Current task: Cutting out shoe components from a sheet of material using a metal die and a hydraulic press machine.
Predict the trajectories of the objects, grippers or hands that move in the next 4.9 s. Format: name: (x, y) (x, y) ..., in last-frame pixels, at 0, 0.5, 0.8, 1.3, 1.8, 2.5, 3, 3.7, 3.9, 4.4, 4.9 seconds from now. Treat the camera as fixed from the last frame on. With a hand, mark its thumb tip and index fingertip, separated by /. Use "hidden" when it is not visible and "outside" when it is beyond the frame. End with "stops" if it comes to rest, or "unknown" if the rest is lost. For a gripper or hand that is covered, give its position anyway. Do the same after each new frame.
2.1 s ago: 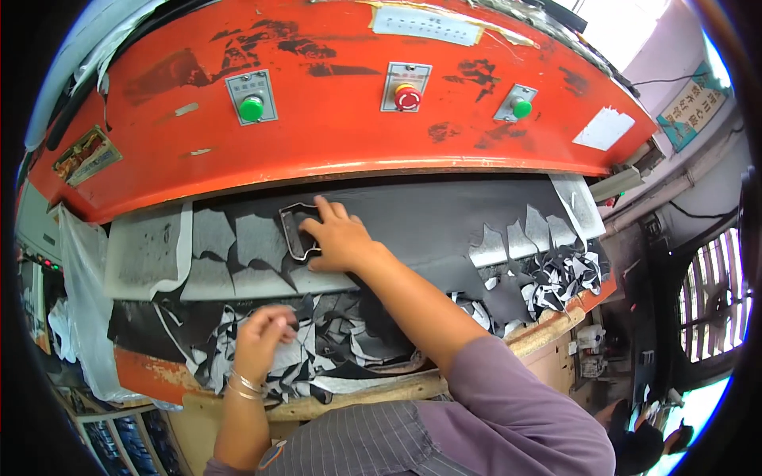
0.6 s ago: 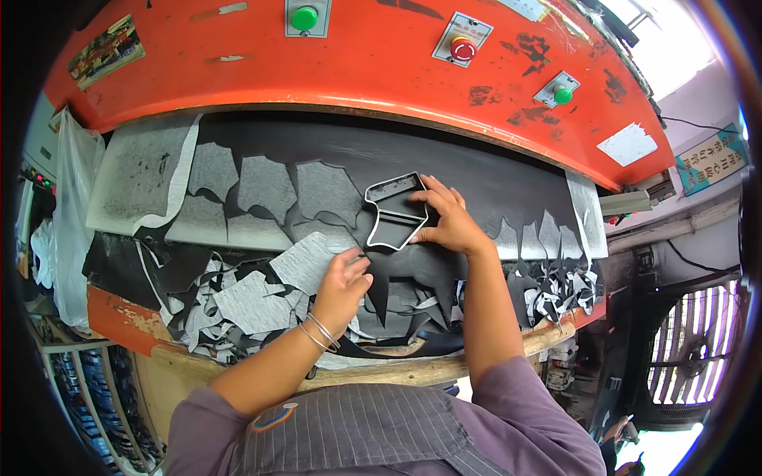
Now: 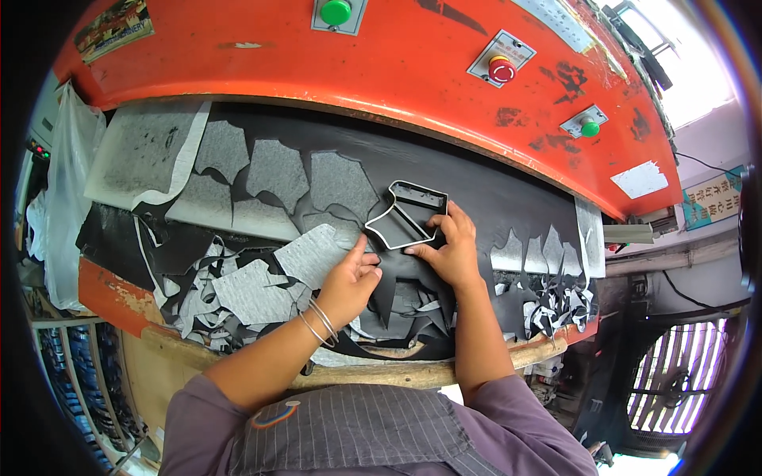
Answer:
metal cutting die: (407, 215) (405, 214) (417, 201) (413, 201) (412, 208) (408, 212) (402, 203) stops
black leather sheet: (458, 190) (458, 190) (458, 190) (468, 193) (463, 198) (468, 200) (456, 198) (456, 198) (456, 198) (456, 198) (449, 214)
left hand: (378, 273)/(360, 238) (381, 281)/(362, 238) (362, 235)/(360, 209) (366, 155)/(363, 161) (367, 186)/(364, 168) (374, 157)/(372, 148) (359, 220)/(368, 190) (357, 225)/(367, 193) (353, 193)/(355, 173) (367, 169)/(361, 161) (362, 146)/(359, 135)
right hand: (409, 252)/(432, 224) (435, 206)/(444, 184) (437, 224)/(446, 217) (409, 255)/(427, 209) (394, 258)/(427, 226) (392, 266)/(422, 225) (387, 256)/(419, 216) (390, 263)/(422, 216) (474, 229)/(504, 210) (514, 245)/(533, 242) (517, 231)/(539, 219)

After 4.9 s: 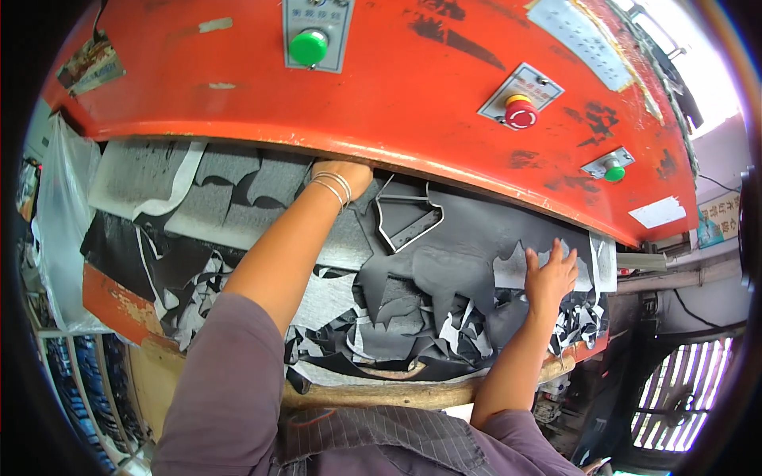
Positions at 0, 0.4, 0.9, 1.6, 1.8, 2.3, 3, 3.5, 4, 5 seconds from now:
metal cutting die: (407, 214) (404, 218) (377, 215) (400, 194) (407, 179) (418, 155) (427, 138) (460, 152) (473, 183) (483, 179)
black leather sheet: (458, 232) (481, 229) (484, 230) (518, 121) stops
sliding press table with cutting board: (363, 262) (363, 262) (363, 262) (363, 262) (363, 262) (375, 270) (410, 239) stops
stack of cut leather pieces: hidden hidden hidden hidden hidden hidden hidden (337, 265) (316, 292) (295, 288)
left hand: (369, 159)/(366, 148) (373, 164)/(373, 149) (380, 159)/(380, 148) (322, 128)/(315, 131) (345, 89)/(312, 117) (367, 396)/(359, 392) (313, 280)/(288, 215) (332, 228)/(340, 218) (316, 274)/(310, 265) (410, 207)/(403, 159)
right hand: (528, 249)/(552, 237) (392, 270)/(419, 233) (397, 269)/(420, 239) (620, 194)/(644, 179) (650, 169)/(675, 170) (382, 409)/(387, 381) (366, 174)/(397, 169) (429, 216)/(423, 191) (448, 252)/(450, 227) (489, 163)/(485, 161)

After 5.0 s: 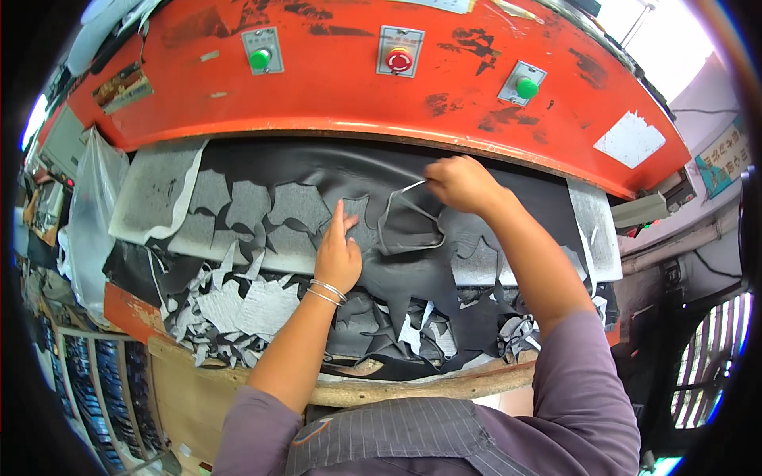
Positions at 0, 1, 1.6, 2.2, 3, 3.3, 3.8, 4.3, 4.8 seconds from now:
metal cutting die: (412, 219) (410, 221) (412, 232) (412, 232) (412, 232) (401, 225) (386, 366) (336, 350) (356, 351)
sliding press table with cutting board: (369, 268) (369, 268) (369, 268) (339, 296) (331, 259) stops
stack of cut leather pieces: (267, 305) (267, 305) (267, 305) (267, 305) (267, 305) (267, 305) (250, 312) (233, 318) (235, 338)
left hand: (350, 243)/(339, 201) (360, 231)/(352, 192) (322, 215)/(316, 188) (324, 383)/(319, 379) (325, 360)/(297, 335) (289, 347)/(276, 333) (239, 329)/(224, 319) (222, 334)/(207, 324) (214, 345)/(207, 327)
right hand: (431, 193)/(430, 190) (441, 256)/(447, 217) (463, 241)/(492, 202) (402, 389)/(409, 362) (390, 313)/(418, 262) (409, 261)/(427, 223) (386, 399)/(366, 362) (324, 361)/(333, 330) (406, 254)/(430, 233)

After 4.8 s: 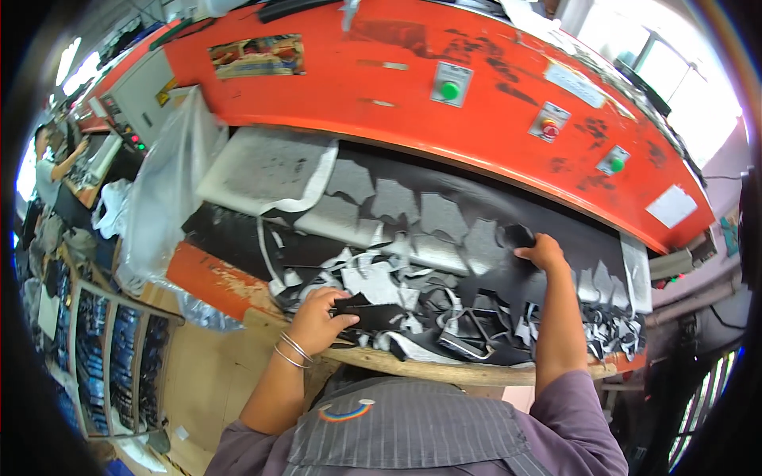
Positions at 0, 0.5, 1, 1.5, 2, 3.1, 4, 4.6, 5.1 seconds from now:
metal cutting die: (473, 332) (473, 332) (473, 332) (473, 332) (473, 332) (473, 332) (473, 332) (460, 337) (421, 283)
black leather sheet: (488, 208) (488, 208) (488, 208) (488, 208) (488, 208) (488, 208) (495, 214) (452, 211) (452, 211)
stack of cut leather pieces: (367, 314) (306, 254) (247, 257) (354, 389) (376, 455) hidden hidden hidden hidden
cut leather piece: (517, 239) (371, 295) (361, 296) (422, 359) (407, 437) hidden hidden hidden hidden
left hand: (348, 318)/(338, 300) (301, 266)/(286, 258) (235, 273)/(223, 267) (333, 390)/(353, 365) (369, 469)/(359, 458) (224, 405)/(224, 390) (314, 174)/(302, 180) (306, 221)/(294, 204) (317, 204)/(319, 193)
right hand: (515, 256)/(530, 243) (374, 307)/(383, 286) (386, 310)/(380, 289) (439, 359)/(435, 348) (417, 431)/(397, 429) (536, 277)/(547, 255) (538, 279)/(552, 275) (473, 334)/(467, 320) (411, 246)/(413, 243)

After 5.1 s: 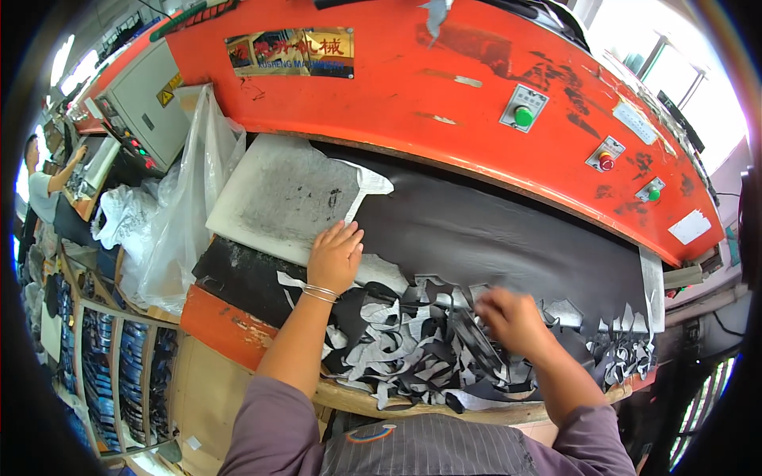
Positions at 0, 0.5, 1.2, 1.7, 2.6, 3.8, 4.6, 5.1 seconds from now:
metal cutting die: (474, 333) (389, 222) (401, 233) (390, 227) hidden (374, 225) (442, 241) (446, 245)
grey-backed cut leather piece: hidden hidden hidden hidden hidden hidden (359, 341) (383, 338)
left hand: (358, 248)/(359, 233) (350, 244)/(335, 205) (348, 216)/(357, 182) (346, 212)/(353, 175) (577, 213)/(551, 230) (351, 271)/(342, 237) (363, 343)/(368, 329) (393, 325)/(394, 311)
right hand: (475, 308)/(474, 301) (390, 203)/(395, 197) (403, 266)/(424, 225) (400, 261)/(423, 221) (689, 240)/(693, 251) (375, 257)/(390, 227) (444, 276)/(469, 232) (460, 287)/(479, 245)

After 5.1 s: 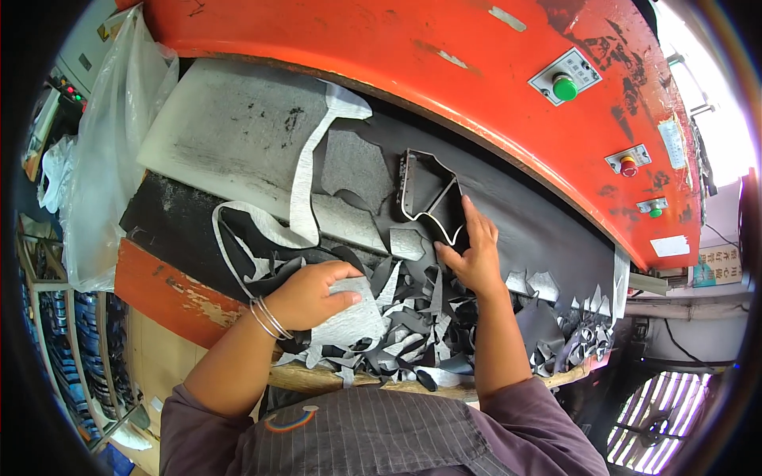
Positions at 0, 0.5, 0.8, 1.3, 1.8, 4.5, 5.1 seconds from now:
metal cutting die: (430, 198) (436, 214) (436, 214) (436, 214) (436, 214) outside outside
sliding press table with cutting board: (405, 244) (405, 244) (405, 244) (405, 244) (390, 258) hidden hidden
grey-backed cut leather piece: (348, 317) (373, 318) (551, 257) (317, 397) (345, 397) outside outside
left hand: (360, 301)/(360, 280) (421, 313)/(416, 293) (601, 247)/(592, 229) (363, 416)/(341, 406) (358, 412)/(338, 409) outside outside
right hand: (439, 249)/(467, 200) (508, 252)/(553, 213) (686, 255)/(685, 258) (649, 272)/(652, 257) (455, 274)/(472, 216) outside outside

